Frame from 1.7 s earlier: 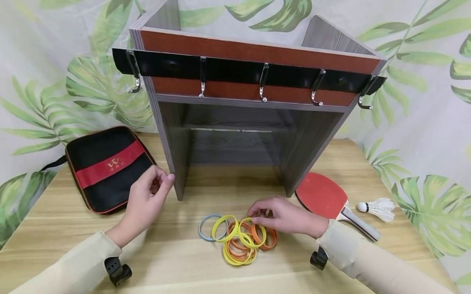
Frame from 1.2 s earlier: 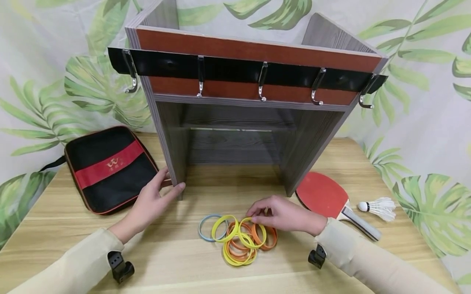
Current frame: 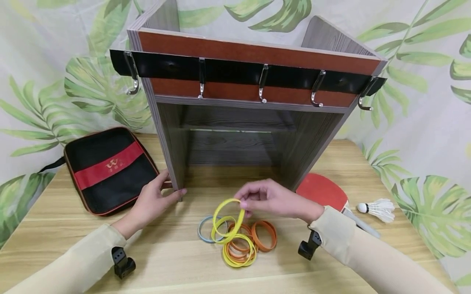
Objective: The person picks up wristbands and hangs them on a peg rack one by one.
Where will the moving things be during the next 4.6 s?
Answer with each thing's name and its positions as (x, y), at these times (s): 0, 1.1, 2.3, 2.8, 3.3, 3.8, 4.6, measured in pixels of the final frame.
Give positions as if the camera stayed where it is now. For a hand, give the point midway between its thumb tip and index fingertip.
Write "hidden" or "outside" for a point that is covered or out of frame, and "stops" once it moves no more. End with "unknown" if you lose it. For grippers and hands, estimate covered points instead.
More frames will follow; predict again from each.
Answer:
yellow wristband: (229, 218) (136, 116) (139, 111) stops
yellow wristband: (224, 230) (224, 230) (224, 230) (224, 230) (224, 230) (224, 230) (216, 213)
right hand: (230, 205) (159, 130) (156, 137) (191, 173) (222, 213) (222, 222) (219, 204)

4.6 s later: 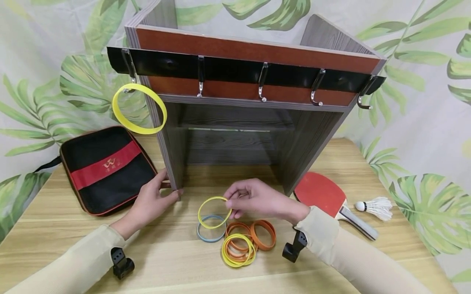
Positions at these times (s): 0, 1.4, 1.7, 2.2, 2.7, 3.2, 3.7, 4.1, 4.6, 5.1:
yellow wristband: (215, 212) (199, 110) stops
orange wristband: (263, 234) (263, 234) (263, 234) (263, 234) (263, 234) (263, 234) (264, 233) (265, 232) (266, 227) (244, 192)
right hand: (218, 203) (211, 125) (210, 127) (212, 132) (225, 173) (244, 213) (246, 223) (250, 220) (258, 215) (247, 183)

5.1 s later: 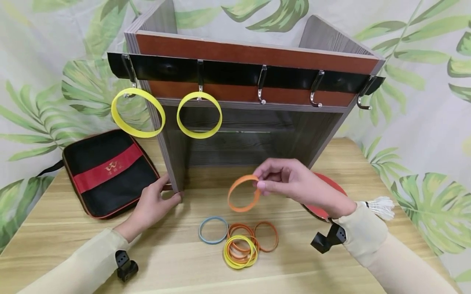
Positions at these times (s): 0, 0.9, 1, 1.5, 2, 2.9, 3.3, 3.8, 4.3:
orange wristband: (244, 194) (256, 117) stops
orange wristband: (266, 237) (266, 237) (266, 237) (266, 237) (266, 237) (266, 236) (268, 237) (270, 232) (276, 228)
right hand: (248, 184) (263, 126) (265, 126) (262, 133) (248, 159) (252, 223) (257, 221) (261, 217) (270, 218)

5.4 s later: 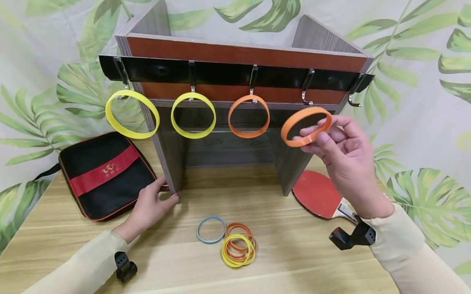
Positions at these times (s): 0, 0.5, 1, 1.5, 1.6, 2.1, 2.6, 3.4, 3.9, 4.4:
orange wristband: (306, 127) (300, 117) stops
yellow wristband: (238, 249) (238, 249) (238, 249) (238, 249) (238, 249) (238, 249) (236, 249) (231, 246) (230, 229) (254, 205)
right hand: (307, 133) (300, 128) (289, 134) (253, 177) (246, 192) (233, 237) (232, 238) (225, 233) (232, 217) (257, 195)

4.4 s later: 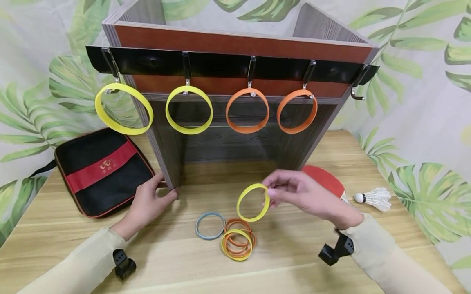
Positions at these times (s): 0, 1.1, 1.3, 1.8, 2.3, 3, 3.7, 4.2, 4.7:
yellow wristband: (253, 203) (353, 110) (350, 106) (342, 114) (346, 113) stops
right hand: (256, 192) (351, 118) (349, 115) (338, 124) (329, 133) (268, 184) (239, 233) (235, 235) (233, 237)

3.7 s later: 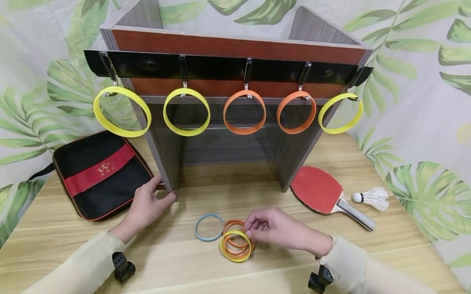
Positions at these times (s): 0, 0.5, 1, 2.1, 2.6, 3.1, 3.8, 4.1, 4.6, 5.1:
yellow wristband: (236, 246) (235, 245) (234, 246) (232, 245) (217, 233) (186, 213) (129, 162) (113, 133) (117, 114) (123, 116)
right hand: (238, 234) (234, 236) (232, 238) (231, 234) (220, 219) (197, 202) (154, 163) (141, 142) (136, 129) (141, 135)

